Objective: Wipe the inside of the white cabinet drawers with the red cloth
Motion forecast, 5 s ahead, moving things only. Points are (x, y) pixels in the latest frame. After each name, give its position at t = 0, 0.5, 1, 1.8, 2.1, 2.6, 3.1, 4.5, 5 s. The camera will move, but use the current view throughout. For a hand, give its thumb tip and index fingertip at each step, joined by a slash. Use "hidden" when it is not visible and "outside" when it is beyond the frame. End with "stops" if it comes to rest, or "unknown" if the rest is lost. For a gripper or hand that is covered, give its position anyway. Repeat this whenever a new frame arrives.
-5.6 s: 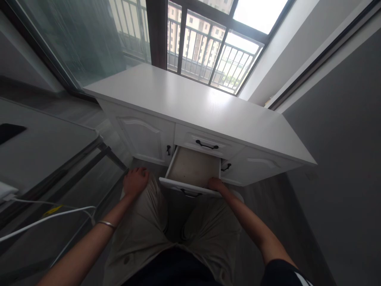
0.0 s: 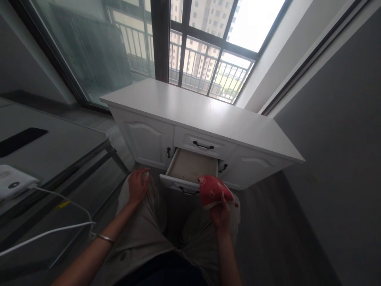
red cloth: (213, 191) (223, 197) (217, 195) (218, 195) (220, 197) (222, 199) (221, 201) (243, 138) (215, 123)
white drawer with black handle: (190, 176) (191, 174) (190, 175) (194, 167) (194, 164) (196, 161) stops
left hand: (149, 176)/(151, 172) (194, 195)/(193, 193) (193, 199)/(194, 194) (192, 181)/(195, 176) (194, 173)/(197, 169) (198, 170)/(199, 163) (200, 169)/(199, 164) (145, 182)/(145, 176) (144, 182)/(143, 176)
right hand: (222, 194)/(220, 189) (232, 202)/(230, 196) (226, 200)/(225, 195) (228, 199)/(226, 194) (230, 201)/(228, 196) (231, 202)/(229, 198) (230, 204)/(228, 199) (246, 141)/(250, 137) (212, 126)/(211, 117)

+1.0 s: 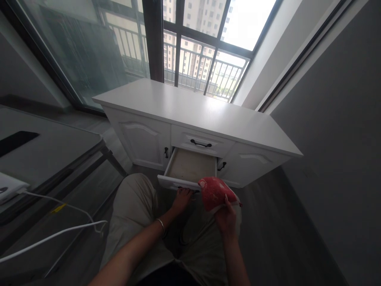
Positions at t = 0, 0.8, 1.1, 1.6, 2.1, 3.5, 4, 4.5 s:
red cloth: (217, 193) (218, 192) (220, 195) (222, 196) (221, 199) (240, 133) (212, 120) (212, 120)
white drawer with black handle: (189, 174) (192, 166) (193, 163) (195, 160) stops
left hand: (192, 199)/(193, 193) (192, 181)/(195, 175) (193, 173)/(196, 168) (197, 169)/(198, 162) (199, 168)/(198, 163) (143, 183)/(143, 177) stops
right hand: (226, 197)/(224, 192) (228, 196)/(225, 191) (229, 198)/(228, 193) (231, 199)/(228, 195) (230, 201)/(228, 197) (243, 136)/(247, 132) (209, 123)/(208, 115) (198, 122)/(206, 116)

